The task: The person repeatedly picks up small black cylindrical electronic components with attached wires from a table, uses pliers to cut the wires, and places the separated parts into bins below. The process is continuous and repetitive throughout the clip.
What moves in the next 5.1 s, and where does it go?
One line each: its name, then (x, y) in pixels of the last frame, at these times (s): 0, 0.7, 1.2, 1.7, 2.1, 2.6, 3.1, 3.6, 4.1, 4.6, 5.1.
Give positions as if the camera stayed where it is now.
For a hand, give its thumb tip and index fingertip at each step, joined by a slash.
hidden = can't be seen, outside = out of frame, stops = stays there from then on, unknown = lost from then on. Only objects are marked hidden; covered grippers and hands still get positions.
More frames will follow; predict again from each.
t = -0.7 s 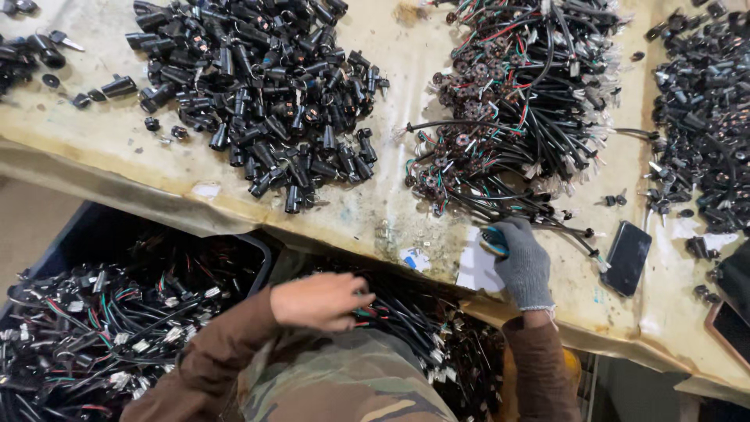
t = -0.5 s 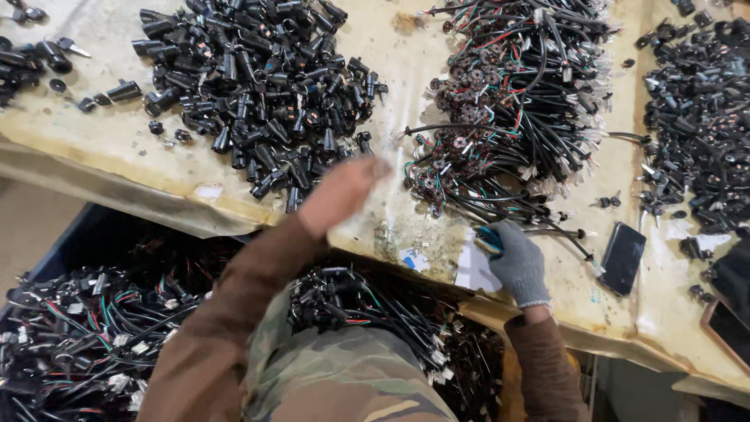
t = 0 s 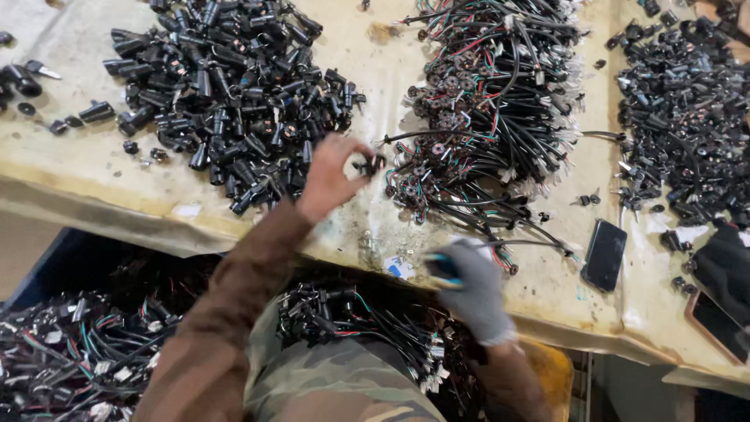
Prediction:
blue-handled pliers: (443, 270) (415, 241) (412, 308) (467, 315) (456, 261) (397, 197) (467, 279) (391, 238) (410, 227) (397, 304) (484, 322)
black lock cylinder: (368, 166) (371, 271) (376, 319) (390, 350) (367, 337) hidden hidden hidden hidden hidden hidden
black lock cylinder: (341, 180) (341, 180) (341, 180) (341, 180) (341, 180) (341, 180) (348, 183) (352, 227) (351, 276) (358, 306) (383, 324)
black cable with colored wires: (516, 244) (430, 211) (394, 242) (403, 276) (398, 306) hidden hidden hidden hidden hidden hidden
black cable with colored wires: hidden hidden hidden hidden hidden hidden (490, 207) (449, 199) (463, 199) (362, 238) (379, 263)
left hand: (375, 177)/(370, 160) (389, 295)/(389, 274) (386, 332)/(383, 314) (398, 367)/(402, 344) (378, 359)/(386, 346) (331, 352)/(353, 319) (365, 196)/(341, 186) (375, 242)/(370, 217) (359, 280)/(373, 282) (380, 329)/(385, 310) (395, 339)/(389, 323)
right hand: (436, 282)/(434, 254) (413, 246)/(421, 233) (387, 308)/(391, 295) (477, 324)/(450, 329) (434, 265)/(428, 276) (403, 207)/(406, 193) (439, 253)/(445, 238) (383, 253)/(391, 220) (410, 233)/(416, 220) (380, 315)/(385, 296) (483, 330)/(455, 324)

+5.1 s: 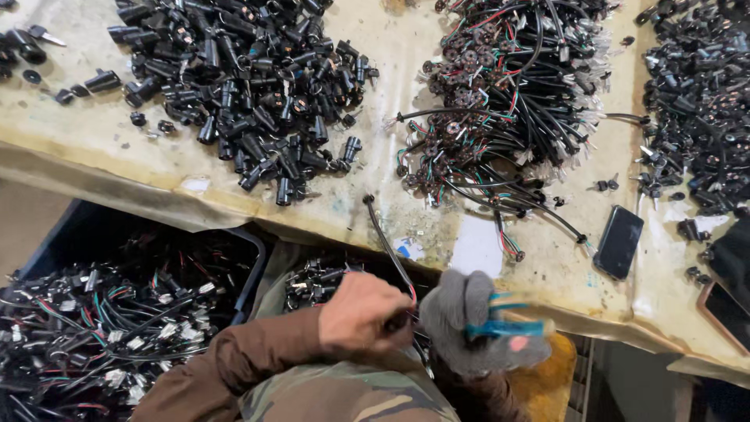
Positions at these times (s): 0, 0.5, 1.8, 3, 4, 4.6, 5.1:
blue-handled pliers: (502, 319) (456, 298) (583, 223) (425, 242) (445, 292) (527, 314) (497, 315)
black lock cylinder: hidden hidden (365, 74) (409, 146) (399, 294) (415, 308) (413, 281)
black cable with colored wires: (390, 252) (419, 245) hidden hidden hidden hidden hidden
black cable with colored wires: hidden hidden (626, 148) (465, 185) (462, 217) (461, 236) (435, 234)
left hand: (406, 330)/(400, 314) (409, 346)/(410, 328) (379, 101)/(384, 89) (400, 166)/(399, 137) (413, 315)/(415, 295) (421, 326)/(429, 303) (415, 291)/(421, 278)
right hand: (500, 328)/(469, 319) (451, 317)/(444, 320) (554, 191)/(553, 204) (420, 247)/(429, 234) (416, 293)/(425, 281) (534, 324)/(502, 308) (473, 301)/(463, 301)

